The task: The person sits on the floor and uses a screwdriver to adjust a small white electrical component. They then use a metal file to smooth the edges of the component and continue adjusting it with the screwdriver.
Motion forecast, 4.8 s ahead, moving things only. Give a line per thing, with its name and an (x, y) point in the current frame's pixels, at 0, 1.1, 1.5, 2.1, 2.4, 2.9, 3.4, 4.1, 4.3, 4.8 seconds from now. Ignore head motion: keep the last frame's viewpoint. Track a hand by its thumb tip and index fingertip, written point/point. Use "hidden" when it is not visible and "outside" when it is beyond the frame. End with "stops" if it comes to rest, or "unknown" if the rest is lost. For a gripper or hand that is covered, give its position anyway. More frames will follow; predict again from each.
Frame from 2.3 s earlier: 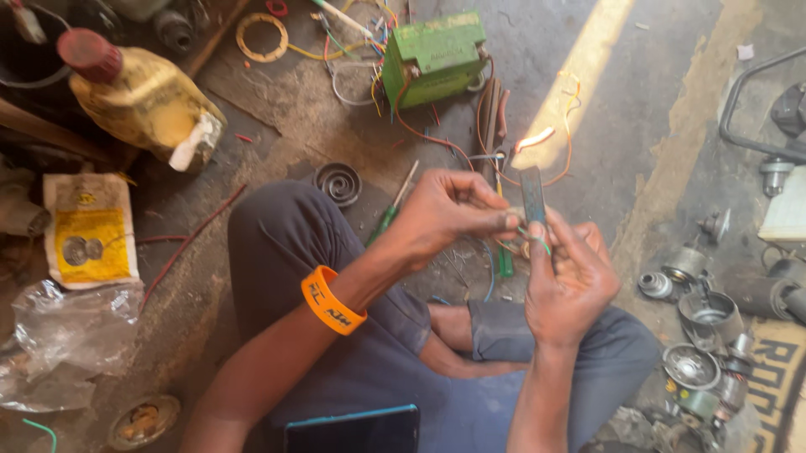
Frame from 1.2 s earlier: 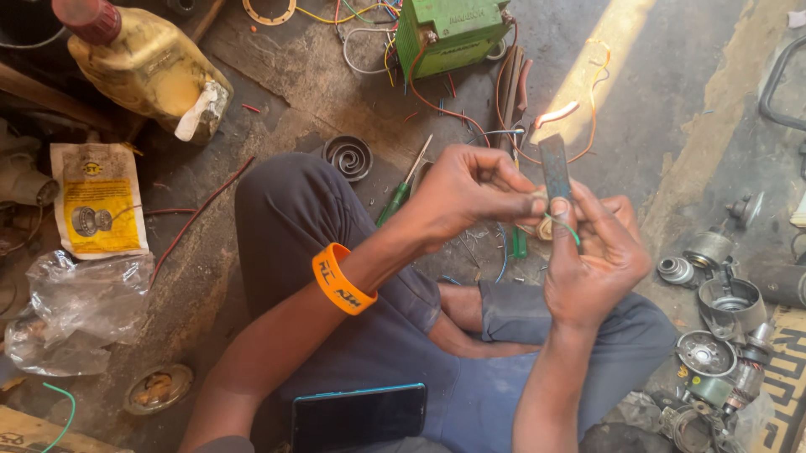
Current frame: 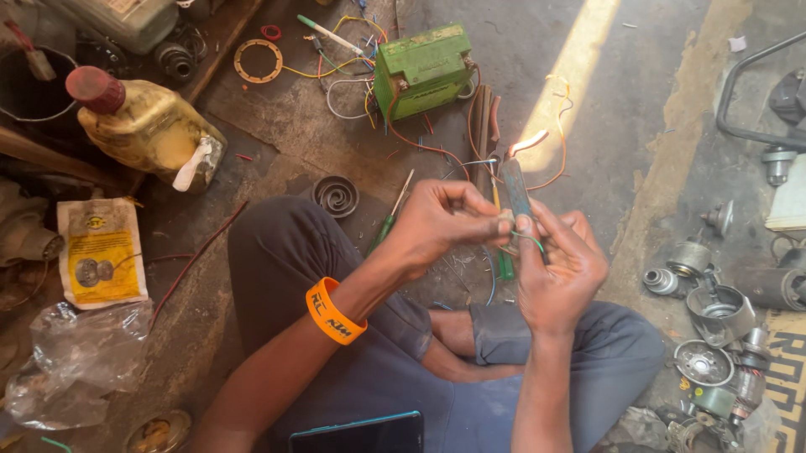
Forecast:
flat blue-grey metal file blade: (519, 204) (517, 218) (520, 219) (523, 216) (521, 207) (521, 217) (546, 208) (524, 225) (527, 222) (528, 229)
right hand: (523, 230)/(535, 204) (520, 229)/(530, 207) (521, 234)/(532, 212) (524, 231)/(535, 209) (524, 231)/(533, 210) (522, 233)/(533, 213) (541, 222)/(547, 202) (521, 233)/(528, 218) (523, 232)/(532, 219) (524, 232)/(530, 225)

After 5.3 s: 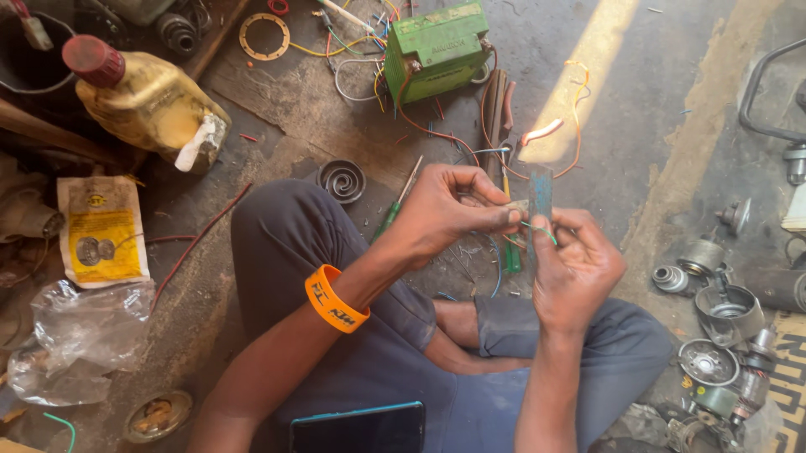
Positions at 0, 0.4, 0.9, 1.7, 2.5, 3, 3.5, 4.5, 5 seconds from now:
flat blue-grey metal file blade: (540, 215) (535, 211) (528, 214) (533, 202) (537, 210) (528, 218) (532, 215) (533, 198) (530, 212)

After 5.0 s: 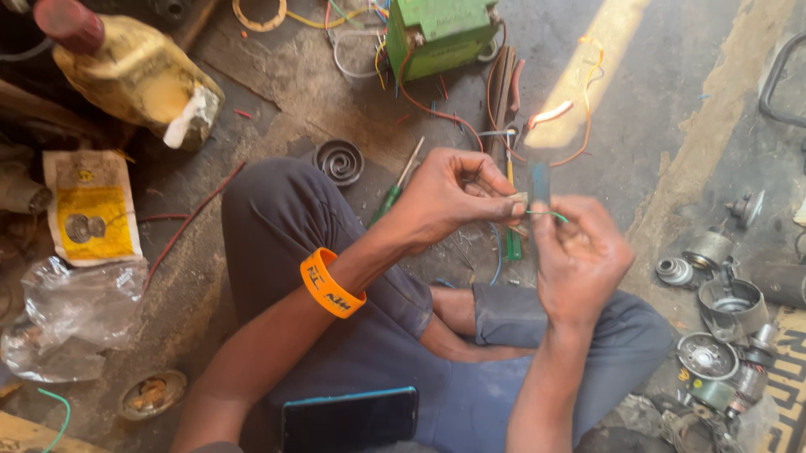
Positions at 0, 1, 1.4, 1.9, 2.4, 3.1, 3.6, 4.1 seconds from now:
small white electrical component with green wire: (520, 201) (518, 203) (516, 204) (520, 212) (522, 206) (519, 209) (535, 206) outside
left hand: (515, 207)/(507, 199) (512, 201)/(504, 196) (513, 206)/(505, 199) (515, 211)/(508, 202) (515, 214)/(508, 205) (514, 216)/(505, 206) (523, 207)/(518, 197) outside
right hand: (538, 210)/(542, 203) (539, 209)/(545, 205) (537, 212)/(542, 208) (538, 209)/(543, 205) (540, 212)/(545, 207) (539, 212)/(542, 209) (545, 228)/(543, 228) (496, 231)/(487, 225)

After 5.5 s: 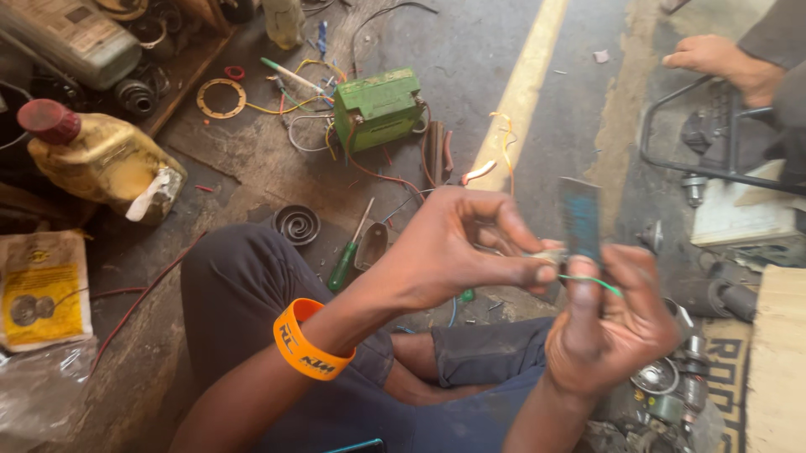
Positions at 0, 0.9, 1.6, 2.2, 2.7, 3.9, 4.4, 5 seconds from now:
small white electrical component with green wire: (550, 259) (492, 234) (492, 229) (493, 229) (491, 228) (495, 223) (491, 227) (491, 228)
flat blue-grey metal file blade: (582, 235) (519, 210) (515, 214) (517, 215) (511, 217) (518, 214) (514, 217) (511, 217)
left hand: (544, 269)/(532, 259) (495, 242)/(487, 234) (493, 239)/(488, 231) (492, 235)/(486, 231) (491, 234)/(485, 230) (487, 231)/(481, 225) stops
right hand: (585, 261)/(601, 246) (517, 228)/(526, 226) (516, 230)/(524, 227) (517, 230)/(525, 229) (514, 233)/(524, 230) (521, 230)/(527, 225) (516, 233)/(524, 231) (514, 233)/(522, 226)

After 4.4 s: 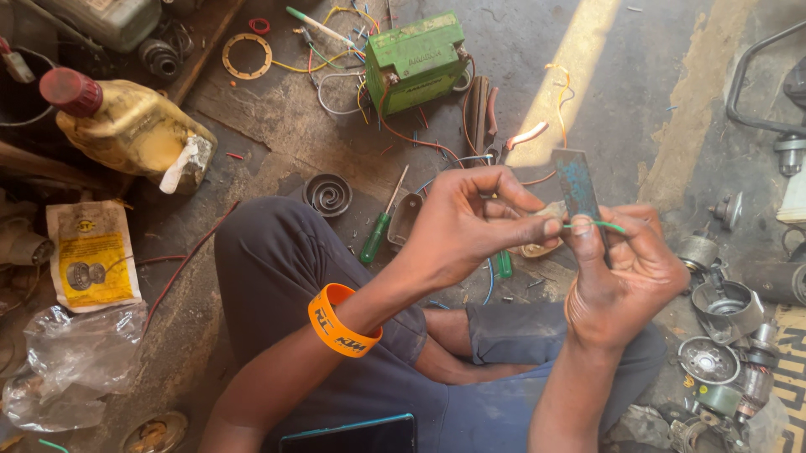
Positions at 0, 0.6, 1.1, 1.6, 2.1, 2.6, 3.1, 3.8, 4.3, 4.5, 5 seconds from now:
flat blue-grey metal file blade: (578, 201) (574, 202) (574, 200) (571, 197) (612, 204) (568, 195) (586, 215) (565, 212) (576, 210) (568, 216) (581, 204)
right hand: (579, 220)/(589, 219) (576, 222)/(588, 213) (576, 221)/(583, 220) (572, 218)/(580, 219) (606, 224)/(612, 220) (567, 224)/(577, 223) (592, 233)/(595, 233) (570, 226)/(576, 228) (576, 227)/(582, 230) (575, 227)/(580, 235) (578, 227)/(587, 228)

